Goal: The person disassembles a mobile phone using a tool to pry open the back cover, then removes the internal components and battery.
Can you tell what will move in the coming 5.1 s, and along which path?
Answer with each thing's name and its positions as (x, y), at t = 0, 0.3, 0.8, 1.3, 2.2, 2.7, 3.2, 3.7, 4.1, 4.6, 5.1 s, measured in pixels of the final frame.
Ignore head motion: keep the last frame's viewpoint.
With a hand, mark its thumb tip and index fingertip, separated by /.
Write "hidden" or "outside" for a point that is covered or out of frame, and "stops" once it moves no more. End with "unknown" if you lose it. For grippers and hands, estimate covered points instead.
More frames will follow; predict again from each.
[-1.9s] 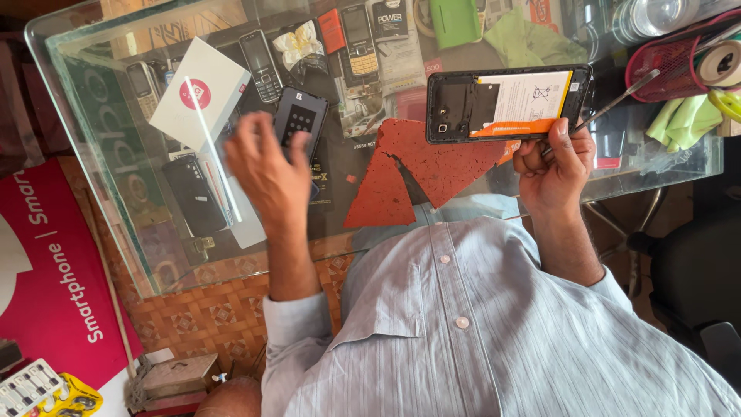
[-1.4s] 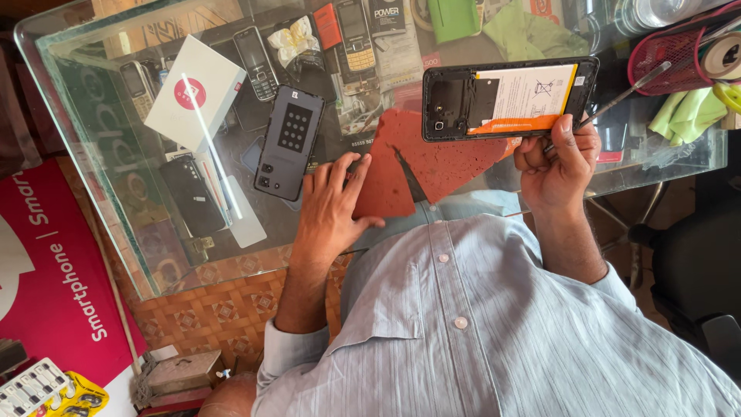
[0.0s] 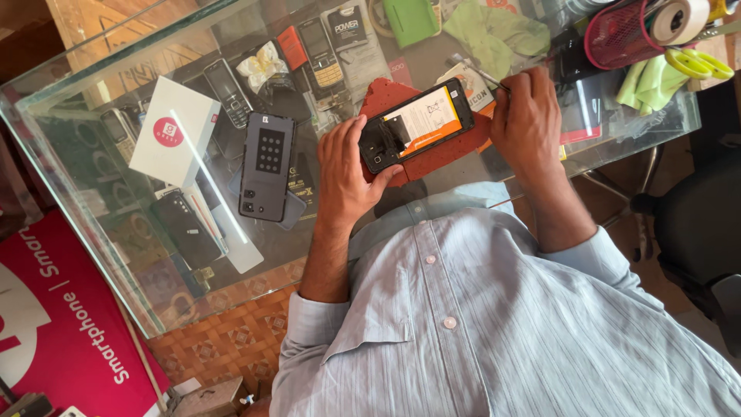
dark gray phone back cover: (267, 167) (267, 167) (267, 167) (267, 167) (267, 167) (267, 167) (267, 167) (267, 167) (267, 167) (267, 167) (243, 132)
thin metal pry tool: (486, 76) (482, 80) (467, 83) (472, 103) (480, 100) stops
small orange screwdriver: hidden hidden hidden hidden hidden outside (634, 66) (517, 115) (415, 157) (405, 153) (404, 154)
left hand: (401, 168)/(360, 117) (401, 170)/(361, 119) (402, 169)/(363, 120) (401, 170)/(361, 120) (404, 169)/(363, 118) (403, 169)/(362, 118) (402, 170)/(361, 119) (400, 177)/(359, 120) (387, 176)/(363, 125) (325, 143)/(303, 124) (291, 158)/(294, 148)
right hand: (502, 89)/(506, 88) (498, 92)/(495, 75) (493, 103)/(483, 86) (490, 116)/(470, 95) (718, 42)/(736, 22) outside outside (446, 154)/(455, 148) (417, 167)/(421, 147) (410, 161)/(410, 141) (404, 161)/(407, 146)

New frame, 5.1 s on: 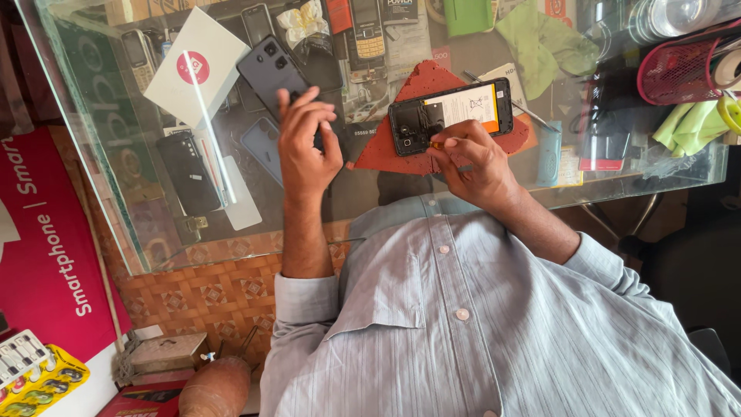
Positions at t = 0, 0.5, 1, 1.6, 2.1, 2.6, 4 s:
dark gray phone back cover: (278, 83) (353, 114) (340, 133) stops
small orange screwdriver: (440, 144) (439, 141) (442, 134) (429, 148) (424, 147) (431, 140) (442, 123)
left hand: (320, 122)/(326, 112) (357, 150)/(360, 143) (426, 161)/(398, 110) (421, 151)/(391, 106) (419, 150)/(391, 105) (419, 149)/(389, 106) (420, 152)/(405, 121)
right hand: (435, 151)/(448, 136) (436, 151)/(445, 134) (432, 145)/(450, 123) (439, 151)/(435, 145) (437, 154)/(434, 147) (422, 147)/(435, 127) (444, 137)/(459, 112)

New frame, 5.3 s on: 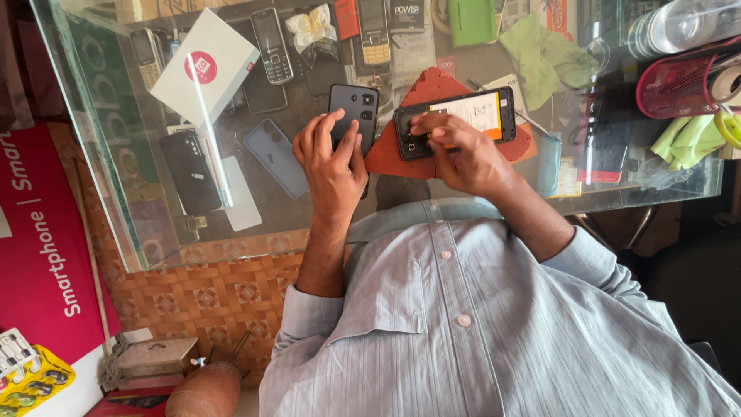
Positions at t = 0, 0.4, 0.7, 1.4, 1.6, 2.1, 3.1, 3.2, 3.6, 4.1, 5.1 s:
small orange screwdriver: (430, 132) (425, 130) (429, 133) (436, 126) (441, 116) (466, 103) (452, 98) (447, 98) (434, 101) (423, 106) (422, 102)
left hand: (358, 138)/(356, 124) (365, 146)/(365, 125) (428, 155)/(406, 120) (428, 155)/(411, 129) (429, 155)/(410, 130) (422, 139)/(421, 129) (349, 129)/(343, 122) (341, 132)/(334, 122) (345, 131)/(341, 122) (343, 133)/(349, 118) (436, 160)/(417, 121)
right hand: (433, 141)/(439, 130) (428, 144)/(434, 129) (435, 136)/(433, 127) (444, 134)/(442, 117) (438, 128)/(443, 101) (454, 122)/(486, 80) (441, 115)/(474, 84) (438, 115)/(468, 84) (435, 115)/(447, 85) (433, 115)/(435, 103) (431, 116)/(434, 92)

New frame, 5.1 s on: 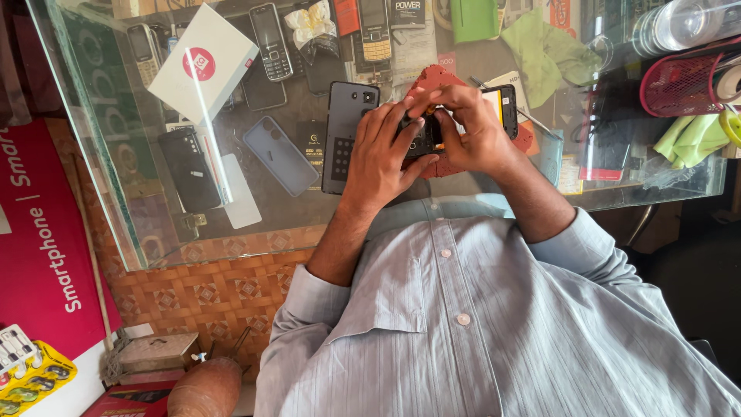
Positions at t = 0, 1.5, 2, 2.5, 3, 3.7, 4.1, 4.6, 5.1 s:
small orange screwdriver: (424, 102) (486, 75) (487, 74) (488, 72) (489, 73) (474, 81) (448, 91) (440, 96) (435, 102)
left hand: (437, 160)/(418, 121) (425, 110)/(420, 104) (429, 113)/(422, 106) (421, 112)/(421, 96) (419, 115)/(419, 108) (425, 114)/(419, 114) (383, 113)/(376, 117) (349, 127)/(342, 133) (349, 131)/(344, 134)
right hand: (433, 116)/(436, 92) (475, 90)/(514, 51) (473, 90)/(512, 53) (476, 85)/(514, 48) (477, 86)/(516, 49) (464, 97)/(504, 57) (442, 105)/(470, 75) (439, 108)/(458, 85) (434, 111)/(446, 89)

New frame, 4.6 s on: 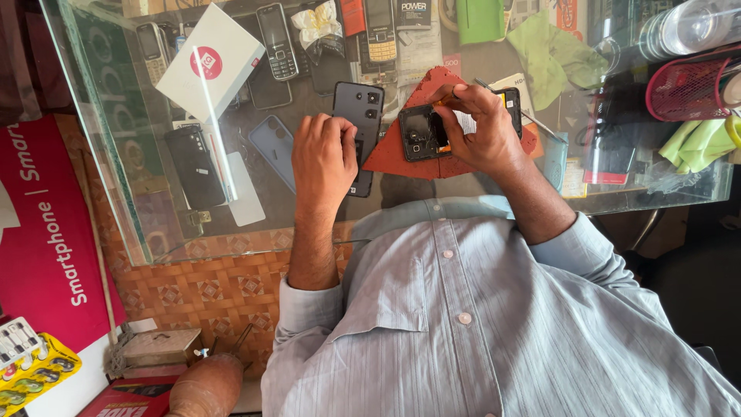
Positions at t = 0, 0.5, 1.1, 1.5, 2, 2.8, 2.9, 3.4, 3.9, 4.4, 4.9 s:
small orange screwdriver: (443, 98) (438, 104) (432, 104) (433, 101) (445, 91) (511, 90) (516, 91) (449, 118) (431, 119) (426, 122) (413, 127)
left hand: (353, 128)/(346, 133) (353, 132)/(348, 134) (438, 176)/(408, 117) (439, 168)/(414, 125) (439, 169)/(414, 128) (432, 114)/(430, 118) (434, 115)/(433, 117) (363, 111)/(352, 124) (350, 138)/(348, 133) (353, 139)/(353, 132) (339, 143)/(346, 116)
right hand: (443, 110)/(462, 87) (437, 113)/(450, 91) (424, 110)/(435, 90) (436, 109)/(444, 87) (434, 108)/(455, 72) (497, 104)/(550, 68) (503, 105)/(559, 69) (446, 136)/(474, 103) (426, 131)/(444, 113) (424, 133)/(438, 115) (405, 136)/(418, 124)

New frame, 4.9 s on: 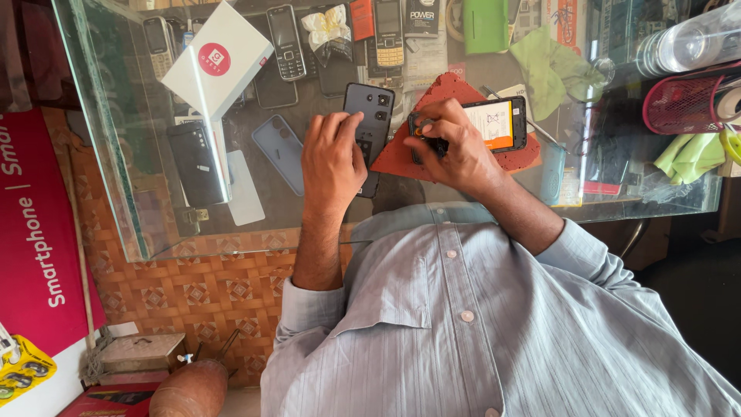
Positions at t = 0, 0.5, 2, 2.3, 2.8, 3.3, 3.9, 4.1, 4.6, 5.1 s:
small orange screwdriver: (424, 127) (425, 120) (424, 120) (429, 119) (452, 111) (438, 123) (428, 122) (426, 131) hidden hidden
left hand: (348, 141)/(358, 114) (431, 176)/(393, 104) (434, 168)/(397, 108) (433, 165)/(399, 107) (421, 138)/(417, 135) (382, 132)/(379, 127) (398, 149)/(387, 123) (420, 157)/(400, 110) (429, 163)/(397, 107) (428, 162)/(401, 110)
right hand: (415, 136)/(430, 124) (423, 129)/(438, 107) (429, 135)/(432, 113) (435, 130)/(446, 102) (446, 125)/(468, 91) (438, 131)/(446, 112) (418, 134)/(431, 114) (427, 135)/(433, 123) (431, 134)/(430, 127) (420, 132)/(429, 114)

